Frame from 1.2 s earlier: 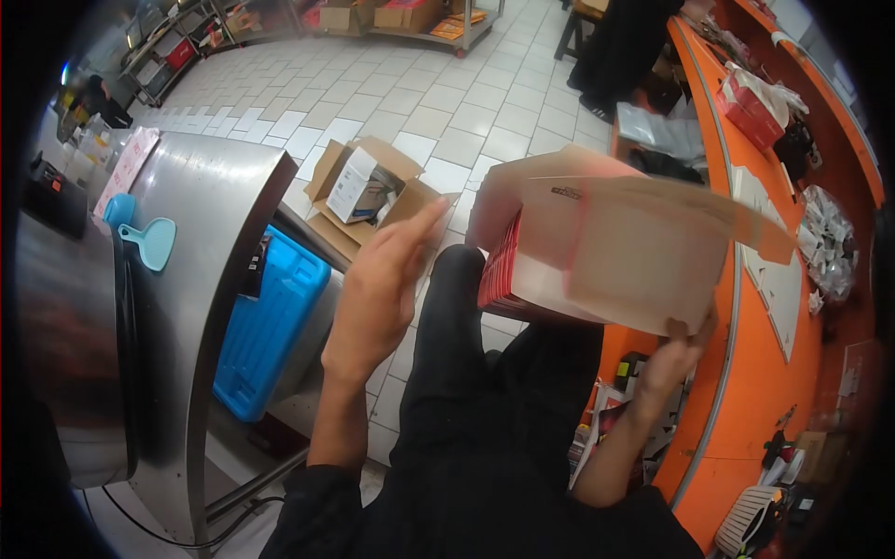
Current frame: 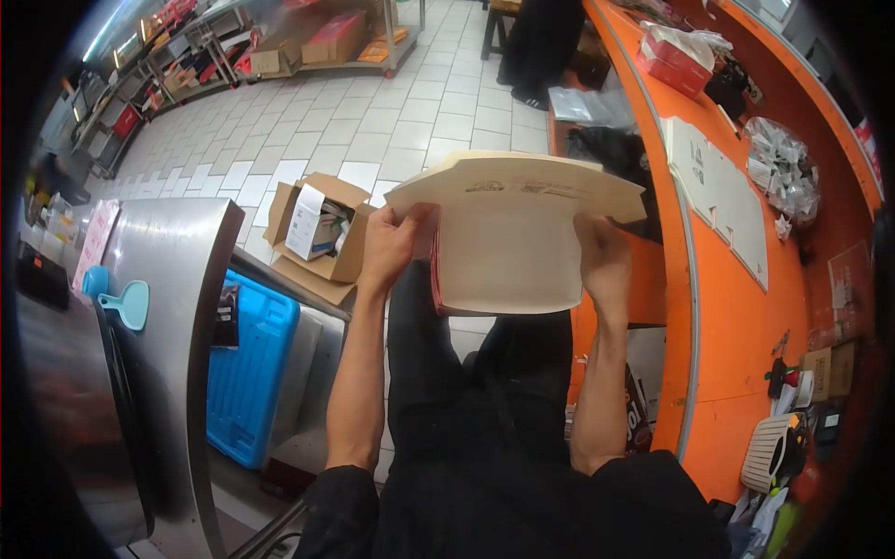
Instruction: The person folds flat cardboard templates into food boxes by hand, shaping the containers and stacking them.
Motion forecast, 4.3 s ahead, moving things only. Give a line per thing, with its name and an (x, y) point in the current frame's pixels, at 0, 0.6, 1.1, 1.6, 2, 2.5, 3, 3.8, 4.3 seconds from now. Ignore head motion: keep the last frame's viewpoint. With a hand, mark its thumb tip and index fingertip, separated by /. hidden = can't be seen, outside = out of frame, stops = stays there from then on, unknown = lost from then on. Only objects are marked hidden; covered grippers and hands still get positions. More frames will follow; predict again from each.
folded cardboard food box with open lid: (510, 235) (525, 231) (538, 244) (511, 229) (516, 234) (523, 229) (522, 226) (530, 223) (533, 222)
left hand: (428, 207)/(426, 204) (438, 209)/(442, 193) (439, 206)/(441, 202) (434, 212)/(438, 204) (458, 213)/(452, 206) (465, 264)/(441, 222) (467, 303)/(471, 298) (504, 320)/(508, 306) (421, 362)/(429, 347)
right hand: (581, 220)/(578, 221) (574, 231)/(581, 218) (471, 223)/(488, 225) (522, 221)/(521, 217) (582, 222)/(575, 214) (593, 277)/(581, 260) (582, 285)/(576, 253) (697, 174)/(709, 151) (728, 256)/(726, 210)

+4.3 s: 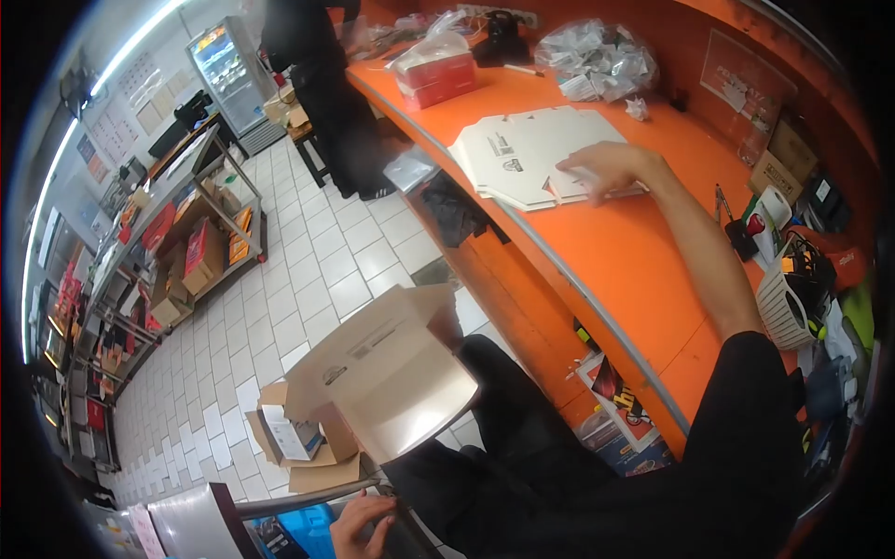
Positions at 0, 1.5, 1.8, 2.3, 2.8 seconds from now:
left hand: (393, 518)/(391, 505) (452, 529)/(447, 497) (454, 536)/(448, 498) (451, 554)/(452, 498) (449, 556)/(451, 500)
right hand: (598, 205)/(564, 166) (614, 186)/(600, 177) (613, 195)/(598, 175) stops

